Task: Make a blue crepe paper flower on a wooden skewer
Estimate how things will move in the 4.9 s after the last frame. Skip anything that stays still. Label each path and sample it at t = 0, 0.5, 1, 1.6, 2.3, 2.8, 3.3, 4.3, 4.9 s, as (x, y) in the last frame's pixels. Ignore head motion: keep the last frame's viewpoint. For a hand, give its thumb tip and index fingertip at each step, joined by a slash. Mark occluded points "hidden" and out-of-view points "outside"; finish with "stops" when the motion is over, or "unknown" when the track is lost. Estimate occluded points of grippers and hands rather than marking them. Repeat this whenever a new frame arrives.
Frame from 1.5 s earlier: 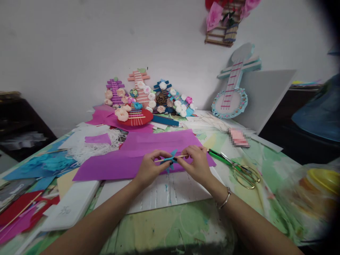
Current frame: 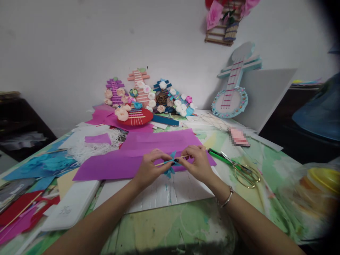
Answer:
blue crepe paper flower: (171, 166) (170, 164) (170, 162) (174, 164) (170, 171) (171, 170) (170, 173) (171, 174) (173, 174)
right hand: (177, 157)/(182, 160) (178, 155)/(185, 158) (176, 156)/(184, 161) (180, 152)/(188, 161) (177, 158)/(186, 166) (177, 156)/(188, 165) (176, 157)/(188, 164) (174, 159)/(186, 163) (176, 160)/(186, 159)

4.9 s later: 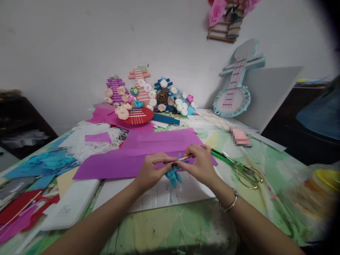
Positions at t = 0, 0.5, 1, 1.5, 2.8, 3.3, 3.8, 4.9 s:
blue crepe paper flower: (174, 174) (173, 167) (174, 160) (172, 160) (173, 170) (173, 173) (172, 174) (173, 165)
left hand: (175, 165)/(179, 161) (173, 162)/(176, 157) (173, 162)/(175, 159) (172, 162)/(175, 160) (174, 158)/(174, 155) (174, 158)/(176, 159) (173, 160)/(170, 160) (175, 164)/(172, 160)
right hand: (177, 159)/(187, 159) (177, 158)/(182, 161) (177, 158)/(183, 159) (178, 157)/(177, 158) (176, 162)/(178, 163) (175, 163)/(177, 164) (175, 163)/(177, 164) (180, 160)/(177, 161)

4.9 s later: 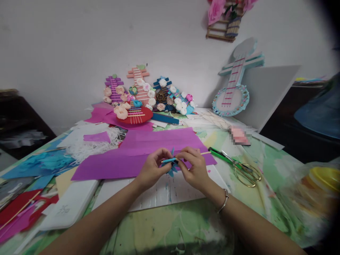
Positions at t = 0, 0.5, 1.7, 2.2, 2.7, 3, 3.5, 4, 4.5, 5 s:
blue crepe paper flower: (172, 164) (165, 160) (165, 164) stops
right hand: (179, 160)/(176, 160) (178, 159)/(174, 160) (177, 158)/(175, 161) (177, 159)/(178, 164) (176, 159)/(178, 164) (176, 159)/(177, 164) (176, 160)/(176, 162) (175, 159)/(179, 167) stops

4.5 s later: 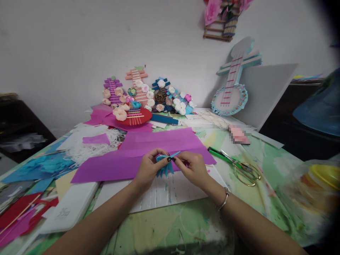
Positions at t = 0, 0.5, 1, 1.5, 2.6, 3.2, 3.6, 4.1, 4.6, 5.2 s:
blue crepe paper flower: (165, 166) (164, 166) (164, 166) (164, 166) (161, 163) (168, 167) (172, 167) stops
wooden skewer: (182, 161) (181, 161) (181, 161) (182, 161) (185, 159) (190, 154) (193, 153) (191, 154) stops
left hand: (171, 158)/(167, 156) (170, 158)/(166, 156) (171, 158)/(165, 157) (171, 159)/(165, 156) (167, 155)/(160, 152) (171, 160)/(167, 156) (171, 161)/(168, 158) stops
right hand: (175, 159)/(178, 167) (175, 159)/(178, 166) (175, 159)/(175, 163) (175, 158)/(174, 163) (176, 157)/(173, 159) (176, 158)/(177, 152) (178, 157)/(181, 153) stops

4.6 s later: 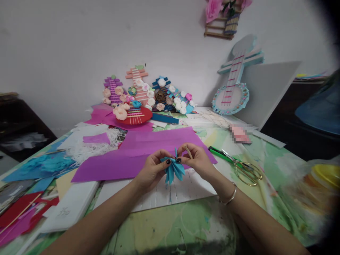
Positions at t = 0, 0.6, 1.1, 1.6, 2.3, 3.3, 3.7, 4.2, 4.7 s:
wooden skewer: (191, 157) (192, 154) (191, 157) (191, 155) (188, 158) (183, 156) (184, 155) stops
left hand: (172, 161)/(170, 157) (172, 161)/(170, 157) (176, 168)/(173, 158) (179, 172)/(179, 168) (177, 170)/(174, 161) (175, 164)/(173, 162) (176, 165)/(174, 164) (179, 169)/(173, 157) (181, 170)/(176, 161)
right hand: (177, 159)/(180, 154) (178, 157)/(182, 154) (177, 158)/(180, 158) (177, 156)/(184, 158) (176, 162)/(176, 162) stops

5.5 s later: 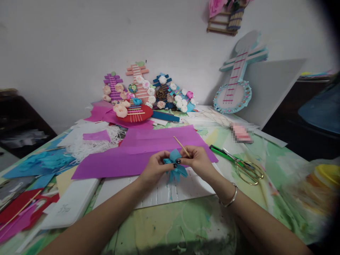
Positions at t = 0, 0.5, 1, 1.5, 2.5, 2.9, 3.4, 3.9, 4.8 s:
blue crepe paper flower: (175, 166) (177, 167) (172, 170) (171, 173) (170, 176) (171, 176) (171, 175) (171, 175) (171, 171)
wooden skewer: (188, 153) (189, 150) (184, 156) (184, 159) (185, 158) (186, 158) (185, 158) (183, 159) (183, 155)
left hand: (177, 166)/(174, 159) (176, 161)/(173, 160) (176, 159)/(174, 158) (175, 162)/(170, 156) (173, 154)/(173, 160) (170, 152)/(173, 159) (173, 158)/(174, 159) stops
right hand: (176, 161)/(180, 158) (177, 161)/(180, 156) (176, 161)/(173, 157) (180, 158)/(172, 153) (178, 159)/(170, 154) (177, 158)/(172, 155) (177, 158)/(174, 158) (180, 157)/(175, 158) (180, 156)/(176, 155)

